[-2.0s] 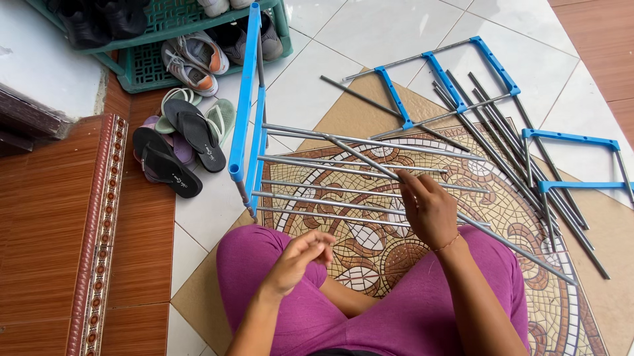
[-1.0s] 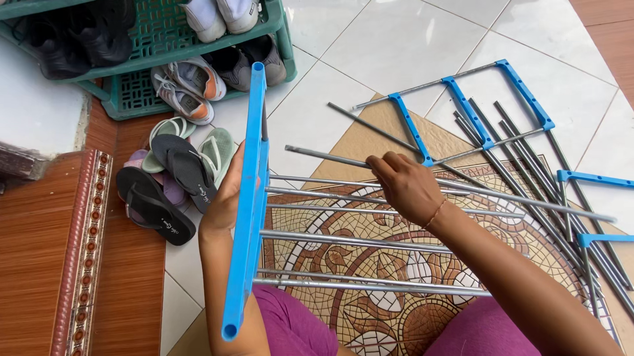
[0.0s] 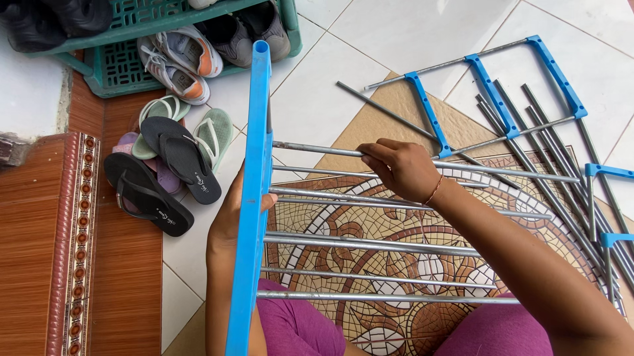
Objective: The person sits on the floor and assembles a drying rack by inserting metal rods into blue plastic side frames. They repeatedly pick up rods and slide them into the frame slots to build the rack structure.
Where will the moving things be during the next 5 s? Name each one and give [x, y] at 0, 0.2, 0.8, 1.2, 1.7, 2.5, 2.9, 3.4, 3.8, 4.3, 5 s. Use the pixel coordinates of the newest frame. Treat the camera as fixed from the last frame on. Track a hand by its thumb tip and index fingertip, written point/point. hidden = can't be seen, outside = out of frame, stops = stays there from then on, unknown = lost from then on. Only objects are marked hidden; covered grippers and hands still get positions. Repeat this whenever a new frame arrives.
partly built rack with blue side frame and rods: [258, 203] [257, 203] [258, 202] [258, 202] [258, 204] [273, 205] [281, 205] [266, 209] [278, 206] [277, 206] [288, 206]
silver metal rod: [426, 162] [422, 163] [419, 164] [416, 165] [437, 155] [431, 149] [437, 155] [444, 165] [433, 155] [437, 166] [430, 165]
left hand: [273, 200]/[264, 150] [273, 201]/[263, 150] [272, 203]/[262, 149] [273, 204]/[263, 149] [274, 209]/[266, 150] [284, 197]/[268, 136] [286, 198]/[267, 138] [280, 216]/[273, 154] [288, 200]/[268, 139] [287, 202]/[274, 143] [292, 200]/[277, 137]
right hand: [364, 159]/[360, 151] [364, 159]/[361, 153] [366, 159]/[363, 153] [363, 161]/[361, 157] [365, 154]/[370, 150] [356, 153]/[359, 145] [341, 157]/[362, 156] [340, 158]/[364, 175] [338, 158]/[353, 154] [333, 163]/[356, 167] [336, 160]/[347, 159]

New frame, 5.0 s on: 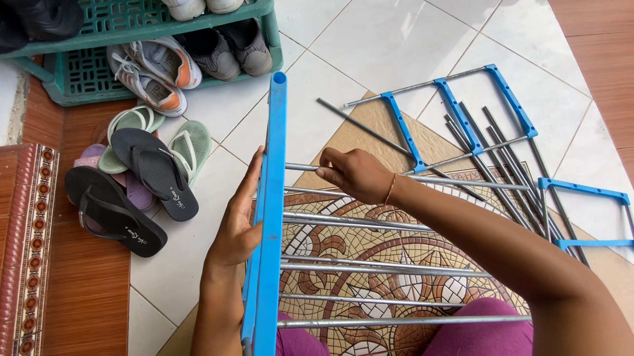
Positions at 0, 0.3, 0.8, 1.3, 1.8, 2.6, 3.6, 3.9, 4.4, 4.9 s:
partly built rack with blue side frame and rods: [270, 220] [266, 216] [257, 219] [282, 218] stops
silver metal rod: hidden hidden hidden hidden hidden hidden hidden hidden [539, 237] [528, 228]
left hand: [275, 214]/[260, 150] [277, 215]/[260, 149] [268, 225]/[262, 158] [273, 204]/[246, 144] outside [437, 269]/[418, 225] [499, 345]/[489, 277] [462, 308]/[446, 260] [438, 295]/[432, 256] [444, 297]/[433, 257]
right hand: [319, 173]/[329, 172] [314, 169]/[328, 169] [312, 172]/[327, 177] [385, 140]/[386, 105] [480, 258]/[486, 243] [626, 335]/[537, 256] [527, 288]/[446, 258] [608, 261]/[582, 239] [552, 244]/[530, 245] [520, 239]/[519, 232]

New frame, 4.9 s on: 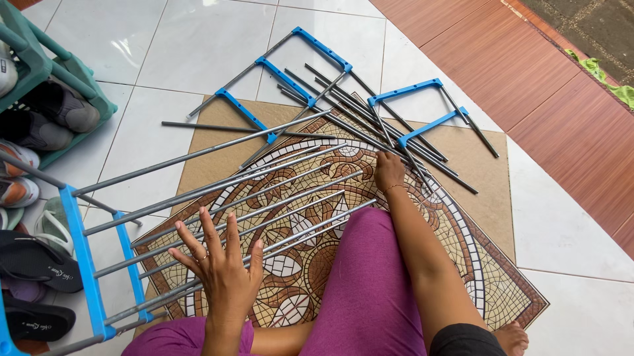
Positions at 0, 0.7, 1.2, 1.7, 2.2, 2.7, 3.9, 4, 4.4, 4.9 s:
partly built rack with blue side frame and rods: [83, 255] [83, 255] [83, 255] [83, 255] [83, 255] [83, 255] [35, 258] [26, 262] [12, 265] [6, 273]
silver metal rod: [379, 148] [369, 163] [398, 182] [369, 122] [254, 268] [228, 291] [233, 269] [234, 270] [227, 276] [231, 259]
left hand: [259, 242]/[234, 215] [255, 243]/[234, 218] [250, 248]/[228, 225] [228, 263]/[197, 237] outside/[141, 295] [120, 340]/[163, 307] outside outside outside outside
right hand: [378, 161]/[377, 155] [374, 166]/[378, 164] [408, 191]/[409, 188] [423, 197]/[421, 189] [352, 236]/[349, 231] [258, 286]/[249, 260] [160, 290]/[101, 293] [152, 294]/[89, 299] [144, 303]/[75, 314] [127, 293]/[90, 288]

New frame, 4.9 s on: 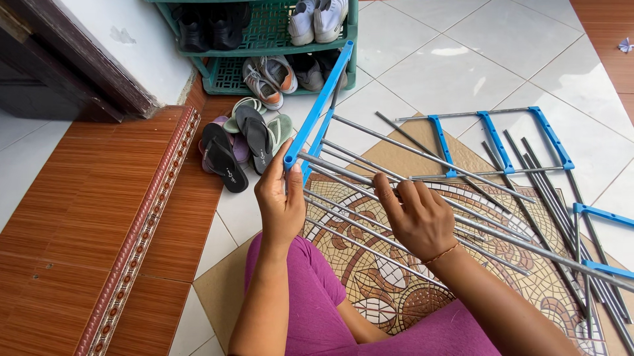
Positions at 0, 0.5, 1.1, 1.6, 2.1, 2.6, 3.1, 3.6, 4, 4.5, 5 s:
partly built rack with blue side frame and rods: [314, 133] [314, 133] [316, 134] [324, 135] [322, 127] [326, 128] [321, 131] [325, 135] stops
silver metal rod: [466, 222] [457, 218] [457, 211] [460, 219] [475, 220] [465, 216] [465, 209] [476, 201] stops
silver metal rod: hidden hidden hidden hidden hidden hidden hidden [557, 212] [557, 212] [550, 201] [534, 203]
left hand: [297, 164]/[292, 138] [303, 163]/[293, 136] [304, 168]/[296, 140] [312, 176]/[305, 144] [313, 142]/[319, 118] [316, 148]/[323, 120] [320, 148]/[325, 119] [327, 166]/[283, 139] [422, 244]/[425, 225] [418, 234]/[419, 213] [423, 238]/[426, 218]
right hand: [380, 190]/[379, 170] [369, 183]/[383, 170] [378, 187]/[386, 187] [381, 189]/[390, 197] [377, 180]/[390, 176] [373, 186]/[389, 193] [372, 182]/[388, 190] [546, 220]/[562, 206] [592, 273]/[590, 275] [547, 259]/[558, 253] [536, 268]/[545, 265]

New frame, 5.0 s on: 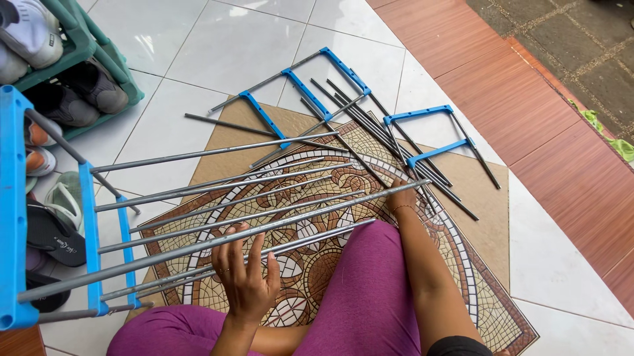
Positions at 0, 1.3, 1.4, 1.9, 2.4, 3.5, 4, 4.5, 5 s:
partly built rack with blue side frame and rods: [91, 232] [91, 232] [91, 232] [91, 232] [91, 232] [91, 232] [65, 219] [68, 211] [71, 212]
silver metal rod: [353, 151] [319, 112] [296, 156] [275, 241] [211, 198] [240, 204] [279, 179] [259, 182] [251, 187]
left hand: [270, 254]/[261, 234] [232, 260]/[229, 237] [202, 256]/[198, 227] [116, 253]/[158, 236] [82, 242]/[120, 222] [127, 258]/[131, 225] [49, 266]/outside [55, 258]/[12, 208] [54, 258]/[13, 207]
right hand: [390, 191]/[394, 185] [420, 203]/[420, 187] [410, 211]/[407, 195] [388, 200]/[387, 190] [328, 182]/[316, 178] [188, 201]/[175, 183] [180, 188]/[178, 176] [172, 194]/[167, 181] [175, 191]/[176, 181]

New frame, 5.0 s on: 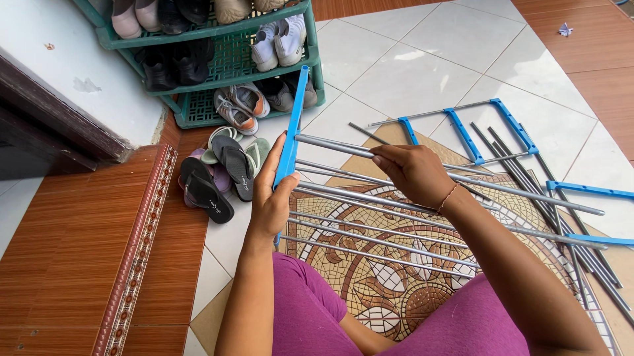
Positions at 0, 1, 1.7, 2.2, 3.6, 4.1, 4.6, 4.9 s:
partly built rack with blue side frame and rods: [288, 153] [294, 148] [292, 149] [291, 150] [301, 149] [303, 145] [300, 151] [291, 167]
silver metal rod: [448, 175] [434, 159] [437, 164] [427, 168] [424, 167] [414, 167] [426, 172] [425, 179]
left hand: [295, 175]/[286, 134] [298, 175]/[285, 130] [296, 177]/[284, 132] [296, 178]/[285, 137] [302, 169]/[294, 117] [305, 174]/[294, 125] [303, 166]/[292, 118] [288, 157]/[272, 125]
right hand: [375, 160]/[373, 154] [367, 158]/[384, 161] [363, 161]/[372, 157] [464, 89]/[389, 107] [334, 159]/[355, 169] [332, 158]/[354, 181] [329, 154]/[345, 173] [385, 130]/[383, 119]

